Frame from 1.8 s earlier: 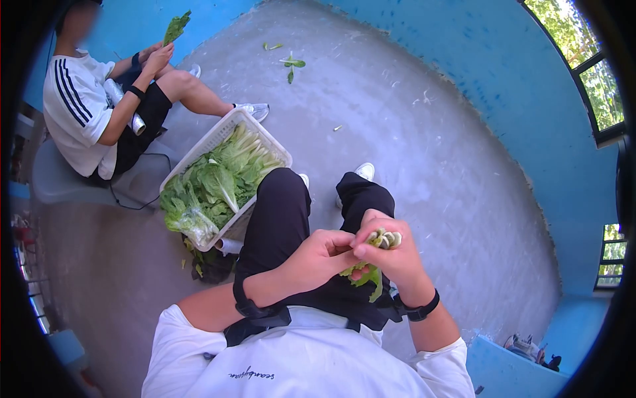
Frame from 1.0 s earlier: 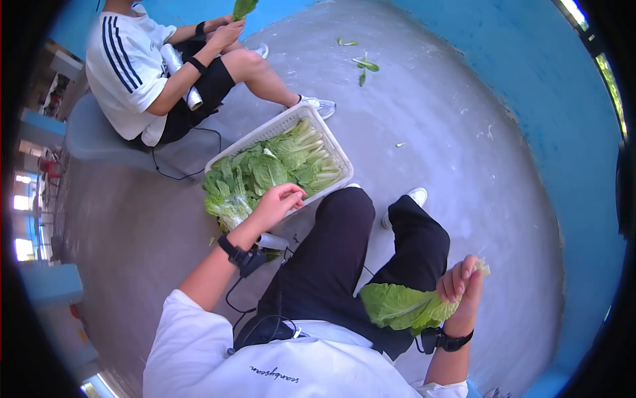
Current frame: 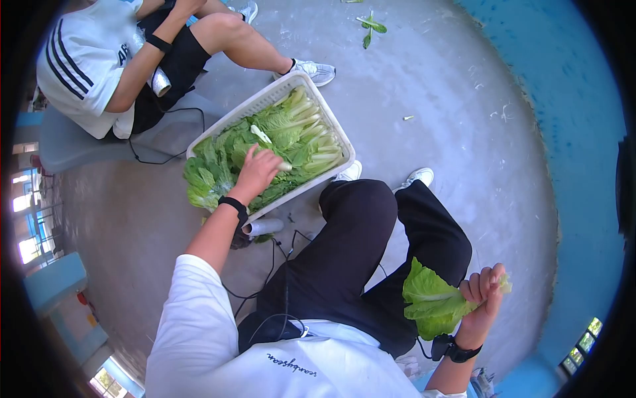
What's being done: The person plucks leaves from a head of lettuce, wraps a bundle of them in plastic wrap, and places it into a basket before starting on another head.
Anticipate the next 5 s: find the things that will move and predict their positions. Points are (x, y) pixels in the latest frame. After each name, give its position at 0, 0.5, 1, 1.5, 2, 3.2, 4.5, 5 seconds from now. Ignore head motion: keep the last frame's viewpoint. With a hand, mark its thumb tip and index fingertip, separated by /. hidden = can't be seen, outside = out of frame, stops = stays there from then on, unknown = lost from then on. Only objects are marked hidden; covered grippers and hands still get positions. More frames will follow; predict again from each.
bunch of lettuce leaves: (445, 298) (434, 336) (423, 369) (436, 338) (452, 354) (429, 373) (423, 363) (419, 367)
small head of lettuce: (262, 157) (312, 235) (367, 342) (372, 319) (353, 306) (386, 336) (372, 337) (382, 320)
left hand: (276, 171)/(280, 161) (314, 235)/(320, 212) (400, 359)/(408, 341) (405, 332)/(410, 321) (394, 324)/(405, 307) (416, 355)/(420, 340) (412, 356)/(414, 339) (406, 341)/(412, 328)
right hand: (500, 283)/(492, 285) (456, 319)/(456, 318) (410, 356)/(417, 345) (422, 336)/(431, 330) (461, 338)/(462, 330) (423, 359)/(430, 347) (434, 342)/(439, 336) (421, 343)/(423, 334)

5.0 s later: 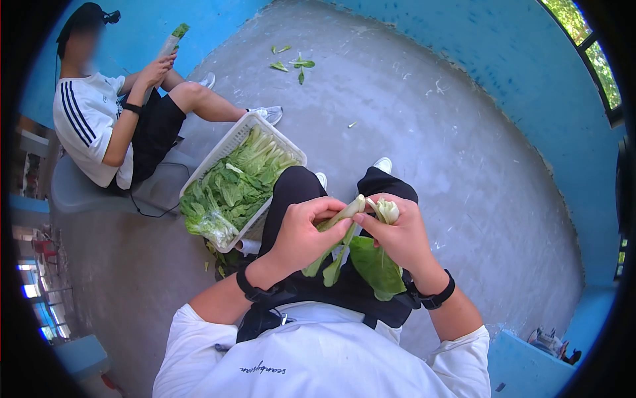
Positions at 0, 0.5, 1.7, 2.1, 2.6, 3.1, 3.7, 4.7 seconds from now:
bunch of lettuce leaves: (380, 254) (391, 243) (402, 243) (429, 226) (401, 245) (402, 249) (394, 256) (395, 259)
small head of lettuce: (336, 235) (332, 223) (351, 213) (323, 206) (341, 231) (332, 238) (339, 232) (356, 239)
left hand: (347, 223)/(347, 211) (336, 231)/(340, 222) (350, 216)/(351, 208) (323, 205)/(325, 199) (368, 240)/(366, 230) (357, 232)/(364, 232) (363, 240)/(361, 236) (361, 238)/(362, 224)
right hand: (358, 216)/(360, 213) (380, 217)/(380, 214) (374, 214)/(376, 206) (415, 202)/(412, 195) (395, 196)/(394, 193) (402, 202)/(398, 200) (388, 222)/(382, 201) (382, 217)/(386, 219)

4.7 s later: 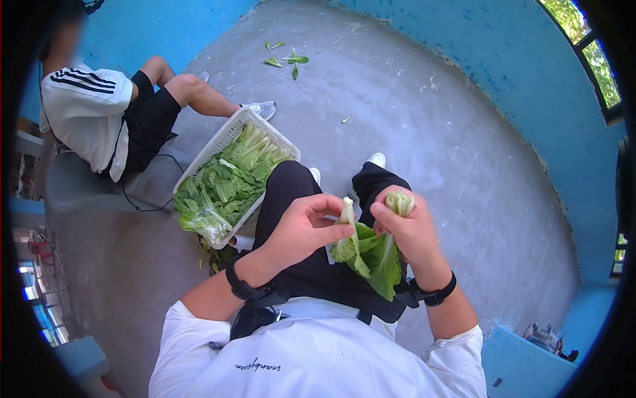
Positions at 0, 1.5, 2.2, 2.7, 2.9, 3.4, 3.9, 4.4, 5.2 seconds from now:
bunch of lettuce leaves: (385, 251) (380, 252) (377, 254) (376, 255) (389, 254) (389, 251) (382, 234) (387, 237) (377, 252)
small head of lettuce: (345, 231) (336, 232) (344, 228) (345, 224) (336, 216) (337, 231) (344, 220) (353, 234) (328, 210)
left hand: (350, 230)/(351, 215) (350, 232)/(339, 221) (344, 221)/(349, 202) (351, 229)/(352, 214) (344, 226)/(347, 215) (345, 226)/(345, 226) (343, 225)/(346, 218) (340, 234)/(343, 230) (329, 196)/(347, 200)
right hand: (371, 209)/(376, 210) (389, 209)/(382, 203) (355, 232)/(362, 218) (354, 236)/(357, 224) (365, 230)/(367, 218) (360, 236)/(359, 214) (354, 223)/(357, 212) (370, 243)/(367, 231) (395, 198)/(390, 195)

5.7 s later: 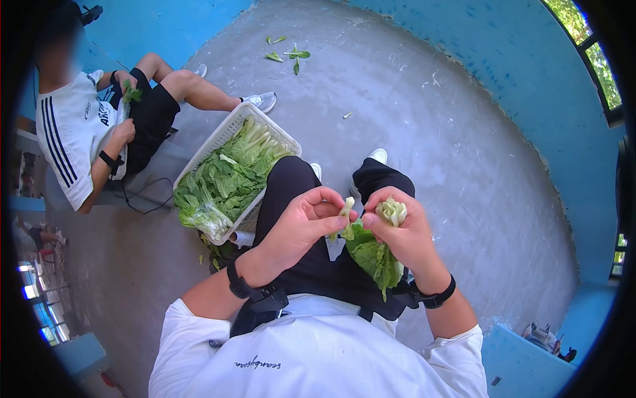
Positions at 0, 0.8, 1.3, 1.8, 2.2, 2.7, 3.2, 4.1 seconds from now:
bunch of lettuce leaves: (380, 249) (380, 250) (391, 253) (402, 225) (368, 236) (362, 247) (367, 251) (360, 270)
small head of lettuce: (346, 217) (356, 219) (369, 226) (367, 186) (349, 158) (326, 125) stops
left hand: (344, 220)/(345, 203) (347, 228)/(349, 218) (318, 210)/(319, 208) (290, 204)/(294, 207) (317, 210)/(316, 209) (361, 219)/(356, 206) (383, 246)/(376, 181) (375, 265)/(375, 249)
right hand: (365, 217)/(369, 212) (359, 224)/(362, 216) (372, 243)/(367, 234) (374, 196)/(374, 183) (353, 198)/(352, 192) (358, 208)/(356, 213) (369, 202)/(367, 203) (354, 255)/(357, 233)

